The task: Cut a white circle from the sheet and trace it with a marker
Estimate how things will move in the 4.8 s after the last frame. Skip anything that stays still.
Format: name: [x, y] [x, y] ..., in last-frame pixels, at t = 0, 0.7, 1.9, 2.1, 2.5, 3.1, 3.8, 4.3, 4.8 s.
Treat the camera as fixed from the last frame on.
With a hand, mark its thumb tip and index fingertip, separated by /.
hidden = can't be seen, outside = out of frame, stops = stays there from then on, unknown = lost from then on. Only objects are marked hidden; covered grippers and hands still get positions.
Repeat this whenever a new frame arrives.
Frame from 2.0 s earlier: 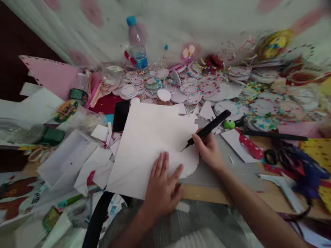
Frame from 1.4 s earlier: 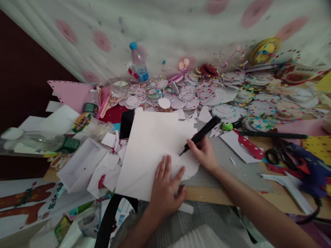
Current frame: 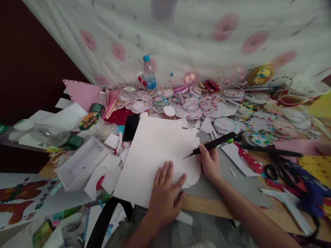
black utility knife: [213, 144] [197, 146] [228, 162] [218, 160] [209, 167] [217, 163] [230, 168] [237, 160] [241, 174]
white foam circle: hidden [186, 176] [192, 166] [194, 168] [189, 170] [181, 157] [188, 176] [189, 179] [189, 179]
left hand: [183, 193]/[187, 175] [181, 193]/[187, 174] [199, 170]/[198, 163] [203, 176]/[196, 166] [190, 176]/[194, 167] [184, 148]/[182, 155] [184, 175]/[191, 170] [183, 179]/[190, 172] [182, 179]/[190, 173]
right hand: [199, 145]/[202, 147] [184, 153]/[188, 152] [212, 153]/[216, 147] [204, 155]/[205, 147] [197, 161]/[197, 152] [200, 157]/[202, 149] [212, 162]/[212, 151] [222, 152]/[214, 154] [216, 166]/[224, 168]

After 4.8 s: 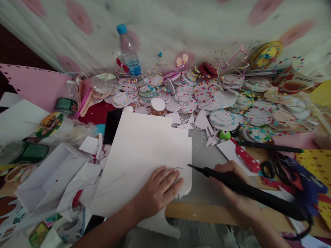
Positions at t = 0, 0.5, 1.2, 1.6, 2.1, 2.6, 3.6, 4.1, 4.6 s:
black utility knife: [242, 189] [232, 189] [243, 196] [240, 201] [244, 202] [248, 197] [213, 153] [191, 151] [191, 152]
left hand: [174, 190]/[183, 182] [173, 191]/[183, 182] [174, 191]/[183, 182] [174, 190]/[183, 182] [173, 191]/[182, 181] [171, 190]/[183, 181] [185, 209]/[188, 200] [183, 210]/[187, 198] [183, 212]/[187, 199]
right hand: [212, 176]/[222, 179] [204, 179]/[197, 175] [211, 180]/[204, 178] [209, 183]/[201, 179] [213, 185]/[206, 181] [218, 181]/[214, 174] [194, 156]/[195, 149] [176, 162]/[180, 161] [175, 164]/[178, 163]

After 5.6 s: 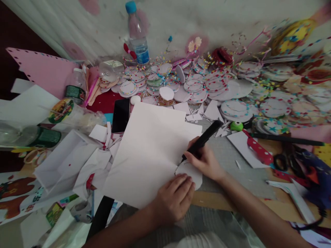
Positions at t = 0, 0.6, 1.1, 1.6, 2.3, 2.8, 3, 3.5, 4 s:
black utility knife: [202, 140] [226, 136] [230, 163] [223, 180] [205, 162] [205, 150] [211, 158] [194, 179] [192, 180]
white foam sheet: [153, 153] [153, 153] [153, 153] [168, 164] [176, 169] stops
white foam circle: [189, 174] [174, 164] [161, 150] [139, 164] [163, 160] [165, 153] [166, 156] [173, 159] [172, 161]
left hand: [191, 197]/[195, 186] [166, 164]/[167, 149] [161, 133]/[171, 144] [136, 151]/[152, 150] [156, 153]/[174, 144] [171, 150]/[170, 147] [171, 150]/[171, 154] [175, 159]/[176, 150] [173, 162]/[176, 156]
right hand: [185, 153]/[189, 150] [205, 138]/[209, 141] [215, 152]/[209, 138] [220, 168]/[199, 163] [211, 152]/[201, 137] [203, 154]/[200, 144] [207, 153]/[202, 150] [182, 182]/[181, 175] [182, 182]/[186, 181]

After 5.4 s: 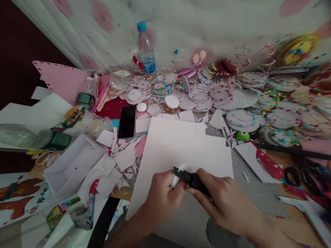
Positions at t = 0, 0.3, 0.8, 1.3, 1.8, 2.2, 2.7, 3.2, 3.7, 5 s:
black utility knife: [201, 185] [208, 178] [208, 167] [203, 178] [194, 187] [195, 186] [198, 185] [196, 183] [214, 175] [199, 186]
white foam circle: [177, 176] [174, 173] [184, 173] [174, 174] [178, 171] [180, 171] [179, 175] [180, 174] [180, 175] [183, 172]
left hand: [182, 179]/[177, 191] [182, 174]/[173, 189] [188, 175]/[187, 174] [179, 172]/[175, 180] [181, 173]/[179, 182] [182, 178]/[180, 184] [181, 183]/[178, 188] [183, 182]/[179, 186] [185, 176]/[183, 185] [183, 186]/[184, 186]
right hand: [191, 187]/[198, 189] [199, 181]/[206, 185] [193, 168]/[198, 172] [190, 179]/[195, 177] [184, 192]/[191, 187] [186, 190]/[194, 186] [187, 190]/[194, 186] [184, 189]/[192, 184] [198, 170]/[198, 171] [189, 193]/[194, 190]

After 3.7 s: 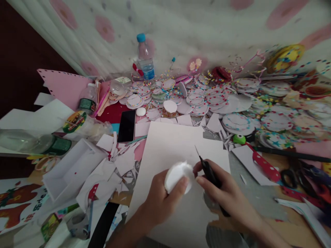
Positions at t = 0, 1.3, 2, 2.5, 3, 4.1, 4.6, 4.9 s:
black utility knife: [212, 178] [197, 189] [198, 187] [199, 184] [199, 181] [196, 191] [198, 190] [200, 193]
white foam circle: [179, 178] [182, 175] [182, 177] [180, 177] [178, 178] [181, 177] [182, 180] [184, 184]
left hand: [183, 179]/[182, 188] [182, 189]/[183, 189] [184, 189]/[184, 194] [184, 184]/[181, 192] [184, 181]/[179, 190] [183, 187]/[184, 192] [186, 189]/[185, 195] [186, 193]/[185, 203]
right hand: [196, 173]/[196, 174] [188, 196]/[193, 193] [188, 193]/[194, 189] [189, 187]/[196, 187] [188, 185]/[196, 187] [186, 196]/[192, 193] [188, 196]/[196, 193] [191, 199]/[197, 194]

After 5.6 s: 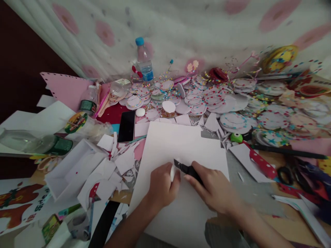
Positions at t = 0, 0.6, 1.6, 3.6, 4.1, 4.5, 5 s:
black utility knife: [193, 174] [187, 176] [188, 173] hidden [234, 177] [218, 166] [199, 153]
white foam circle: [173, 172] [176, 169] [175, 169] hidden [215, 170] [198, 167] [179, 163]
right hand: [186, 175]/[191, 176] [178, 177]/[184, 178] [180, 174]/[187, 176] unknown

